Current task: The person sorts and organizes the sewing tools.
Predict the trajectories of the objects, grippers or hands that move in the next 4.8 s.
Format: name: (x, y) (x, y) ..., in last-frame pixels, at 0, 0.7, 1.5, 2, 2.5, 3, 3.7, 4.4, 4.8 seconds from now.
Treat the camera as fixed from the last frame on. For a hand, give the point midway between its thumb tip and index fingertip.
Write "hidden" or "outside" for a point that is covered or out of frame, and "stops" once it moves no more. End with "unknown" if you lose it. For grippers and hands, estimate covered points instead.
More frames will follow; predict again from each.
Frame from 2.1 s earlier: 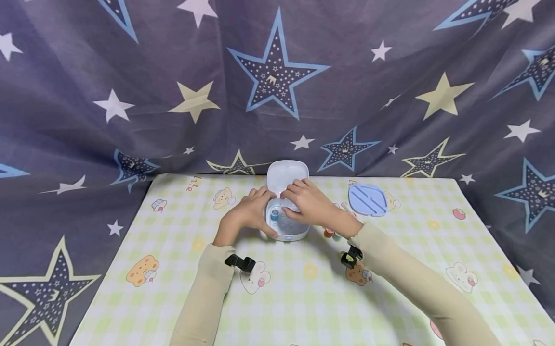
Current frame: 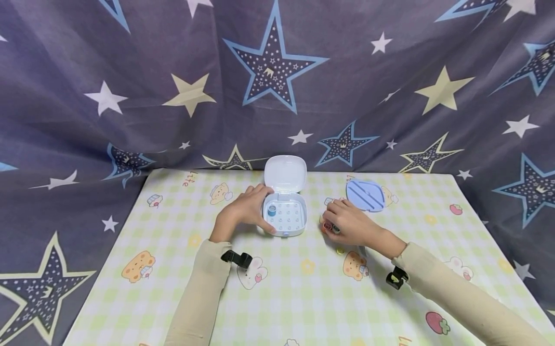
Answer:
red-orange thread spool: (327, 228) (326, 230) (323, 226) (312, 218) (303, 209) (295, 206) (286, 206) (281, 209) (280, 210)
right hand: (317, 226) (316, 230) (314, 225) (306, 215) (296, 208) (289, 204) (280, 204) (274, 208) (273, 209)

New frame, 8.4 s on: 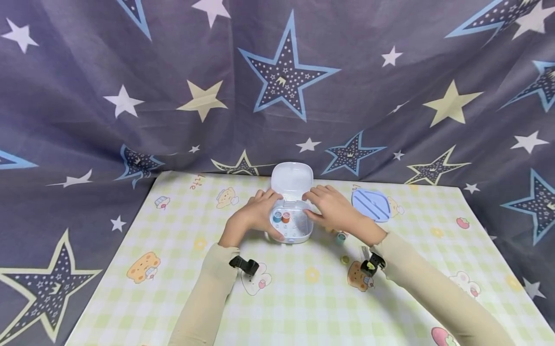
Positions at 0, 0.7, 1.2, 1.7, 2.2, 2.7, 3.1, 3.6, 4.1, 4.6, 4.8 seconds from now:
peach thread spool: (330, 231) (330, 231) (330, 231) (330, 227) (329, 228) (327, 228) (327, 228) (326, 226) (324, 215) (314, 201) (307, 200)
right hand: (296, 205) (317, 218) (321, 225) (324, 227) (323, 227) (323, 227) (323, 227) (322, 226) (316, 213) (306, 201) (300, 199)

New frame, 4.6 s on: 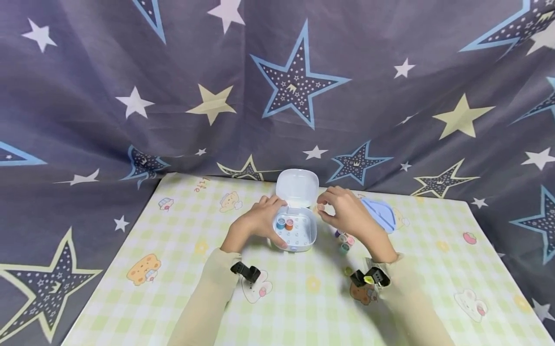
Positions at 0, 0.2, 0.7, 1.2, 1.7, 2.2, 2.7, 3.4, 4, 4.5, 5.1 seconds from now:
peach thread spool: (320, 209) (313, 207) (305, 206) (305, 213) (304, 217) (301, 219) (301, 216) (299, 222) stops
right hand: (312, 208) (306, 207) (299, 205) (298, 212) (298, 217) (294, 220) (295, 218) (294, 223) stops

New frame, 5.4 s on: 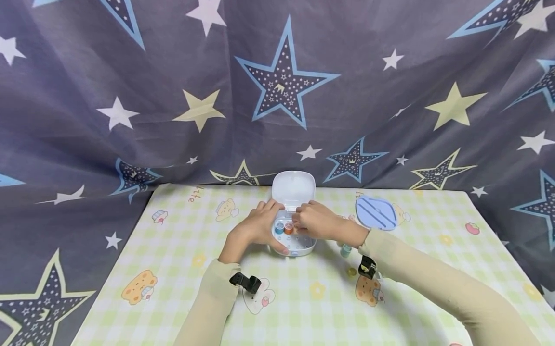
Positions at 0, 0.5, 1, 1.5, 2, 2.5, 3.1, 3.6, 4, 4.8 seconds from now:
green thread spool: (345, 250) (345, 250) (345, 250) (345, 250) (347, 248) (346, 249) (342, 250) (341, 250) (341, 249) (335, 245)
right hand: (290, 228) (299, 217) (328, 225) (339, 246) (339, 246) (337, 248) (333, 249) (332, 250) (331, 250) (328, 244)

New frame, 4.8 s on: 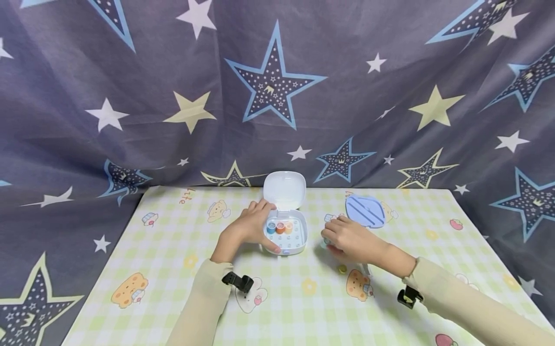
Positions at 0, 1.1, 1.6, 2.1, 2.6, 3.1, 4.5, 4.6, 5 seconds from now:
green thread spool: (325, 242) (311, 225) (301, 222) (298, 224) (296, 227) stops
right hand: (319, 242) (307, 224) (297, 222) (293, 221) (289, 224) (289, 225) (288, 226) (288, 226) (293, 221)

